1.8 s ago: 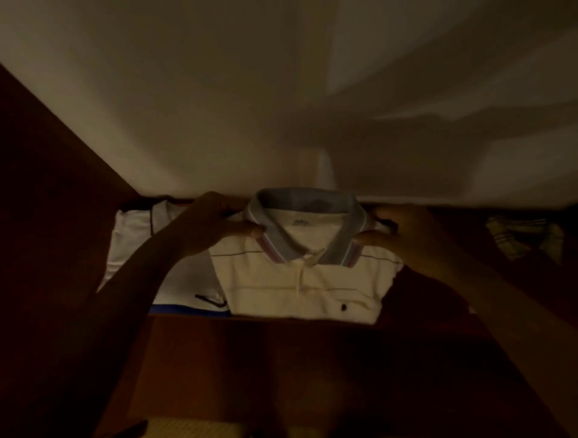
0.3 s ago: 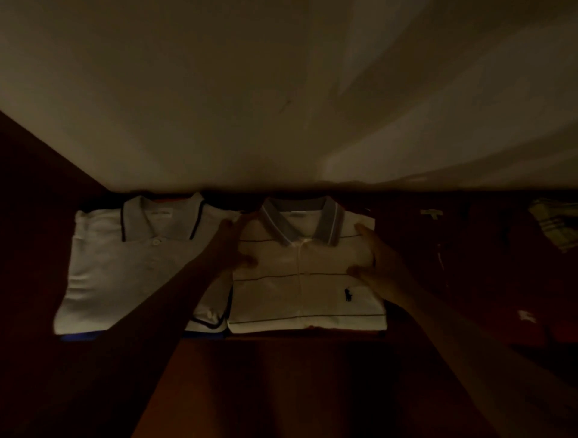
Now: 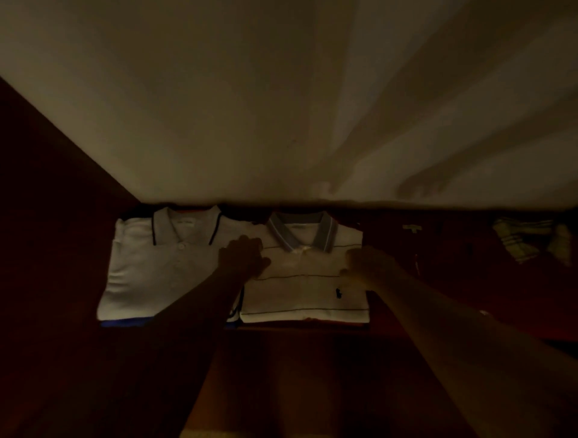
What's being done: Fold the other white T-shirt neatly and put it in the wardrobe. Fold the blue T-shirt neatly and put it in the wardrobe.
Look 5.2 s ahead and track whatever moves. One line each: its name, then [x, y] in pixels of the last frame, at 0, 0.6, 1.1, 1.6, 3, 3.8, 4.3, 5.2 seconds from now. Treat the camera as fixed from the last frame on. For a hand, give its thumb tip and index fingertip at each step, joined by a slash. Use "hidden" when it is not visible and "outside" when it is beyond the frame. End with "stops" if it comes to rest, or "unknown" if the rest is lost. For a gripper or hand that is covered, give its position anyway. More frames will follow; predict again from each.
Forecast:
left hand: [270, 258]/[257, 245] [126, 291]/[92, 306] unknown
right hand: [339, 270]/[350, 262] [224, 240]/[247, 252] unknown

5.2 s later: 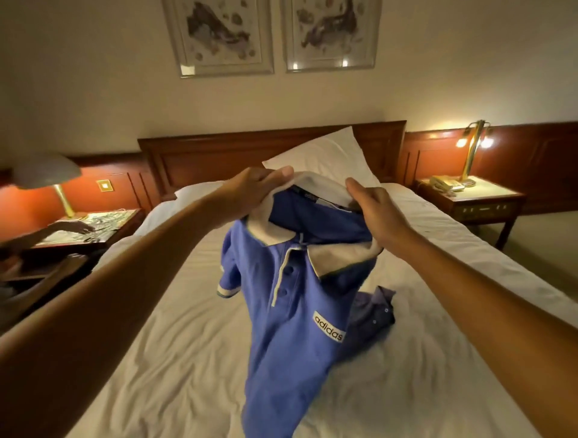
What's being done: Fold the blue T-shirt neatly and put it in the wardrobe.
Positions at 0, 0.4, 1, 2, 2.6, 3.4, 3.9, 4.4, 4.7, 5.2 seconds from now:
blue polo shirt with white collar: [294, 303] outside outside outside outside outside outside outside outside outside
greyish purple shirt: [368, 318] [368, 318] [368, 318] [389, 382] outside outside outside outside stops
left hand: [296, 166]/[288, 196] [306, 378]/[295, 398] [313, 395]/[303, 386] [352, 387]/[339, 380] outside/[352, 414] outside/[350, 410] outside/[352, 408] outside/[306, 427] outside outside
right hand: [349, 178]/[351, 210] [337, 351]/[349, 373] [346, 395]/[341, 396] [435, 394]/[444, 382] outside/[395, 406] [477, 427]/[483, 406] [428, 393]/[438, 373] outside outside outside

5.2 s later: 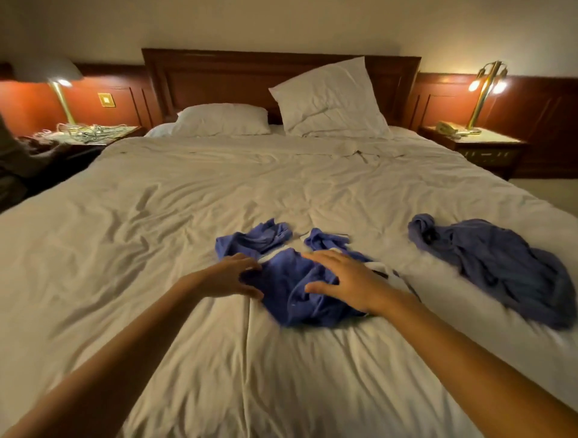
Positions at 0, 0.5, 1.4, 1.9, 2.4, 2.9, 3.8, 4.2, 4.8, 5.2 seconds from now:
blue polo shirt with white collar: [298, 282] [332, 265] [316, 256] [284, 210] [309, 244] [311, 233] [316, 188] [307, 218] [263, 88] [276, 242]
left hand: [268, 294]/[257, 273] [292, 222]/[299, 213] [299, 233]/[284, 223] [242, 174]/[241, 156] [281, 172]/[281, 186] [227, 108]/[234, 121] outside/[144, 40] [181, 150]/[192, 142] [193, 42]/[170, 30] [199, 255]/[174, 266]
right hand: [307, 287]/[303, 259] [406, 233]/[412, 262] [321, 236]/[330, 245] [303, 146]/[288, 158] [286, 123]/[320, 116] [327, 117]/[344, 122] [324, 37]/[364, 59] [352, 148]/[373, 142] [342, 72]/[362, 58] [325, 251]/[343, 262]

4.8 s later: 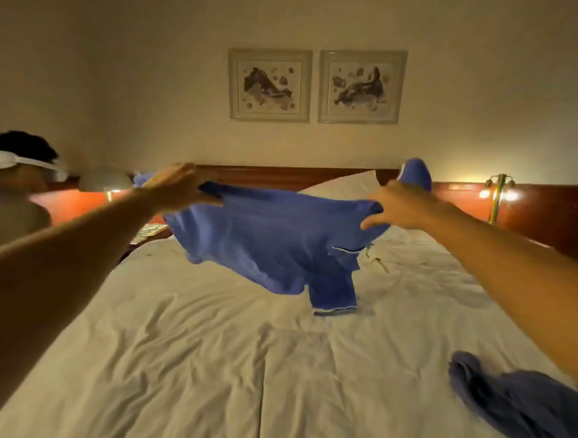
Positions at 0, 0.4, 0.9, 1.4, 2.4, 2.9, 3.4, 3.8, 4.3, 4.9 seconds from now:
blue polo shirt with white collar: [284, 235] [292, 405] [291, 406] outside [297, 435] [295, 421] [301, 431] [312, 419] [303, 417] [286, 423]
left hand: [224, 203]/[207, 192] [199, 420]/[169, 431] outside/[166, 430] outside/[105, 437] outside [260, 421]/[248, 411] [290, 375]/[281, 352] [283, 371]/[276, 351] [262, 432]/[256, 402] outside
right hand: [361, 226]/[379, 213] outside outside outside outside [370, 431]/[377, 437] [382, 338]/[387, 349] [421, 359]/[437, 363] [429, 424]/[433, 410] outside

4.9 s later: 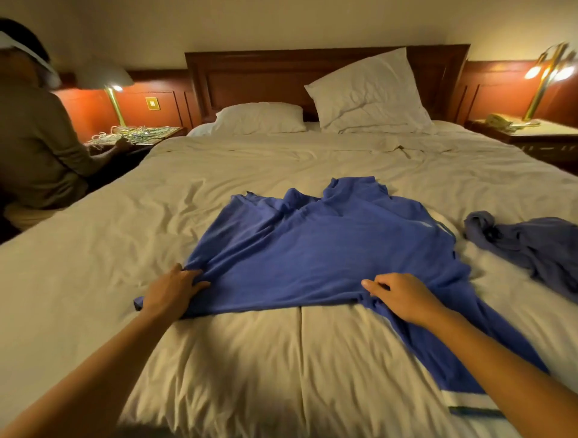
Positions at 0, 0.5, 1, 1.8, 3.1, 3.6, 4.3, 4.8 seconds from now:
blue polo shirt with white collar: [321, 253] [314, 261] [302, 250] [295, 247] [309, 244] [324, 258] [316, 246] [319, 243]
left hand: [207, 280]/[200, 270] [251, 230]/[242, 216] [263, 194]/[249, 193] [225, 192]/[221, 190] [200, 269]/[189, 270] [291, 227]/[281, 213] [292, 200]/[287, 190] [292, 199]/[287, 191]
right hand: [365, 282]/[389, 300] [320, 235]/[329, 221] [321, 209]/[331, 198] [320, 211]/[327, 203] [273, 285]/[276, 292] [362, 234]/[371, 213] [337, 180]/[336, 179] [347, 190]/[350, 195]

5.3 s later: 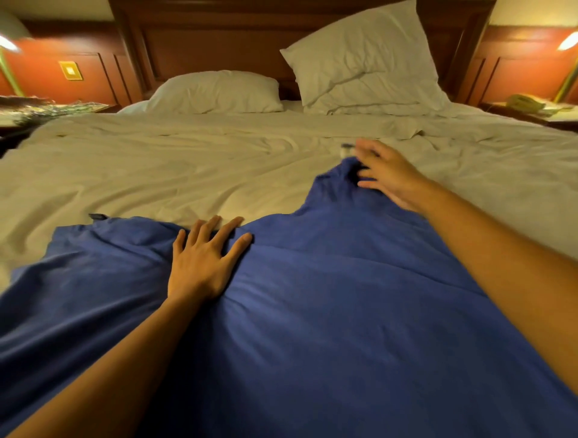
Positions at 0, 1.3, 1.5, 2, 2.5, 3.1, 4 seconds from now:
blue polo shirt with white collar: [298, 321] [291, 320] [290, 316] [287, 323] [244, 349] outside outside
left hand: [244, 238]/[237, 215] [245, 238]/[240, 216] [246, 239]/[240, 216] [245, 236]/[236, 214] [135, 248]/[139, 223] outside outside
right hand: [353, 151]/[352, 148] [341, 181]/[349, 183] [349, 170]/[349, 179] [315, 232]/[315, 213] [292, 284]/[305, 247] unknown

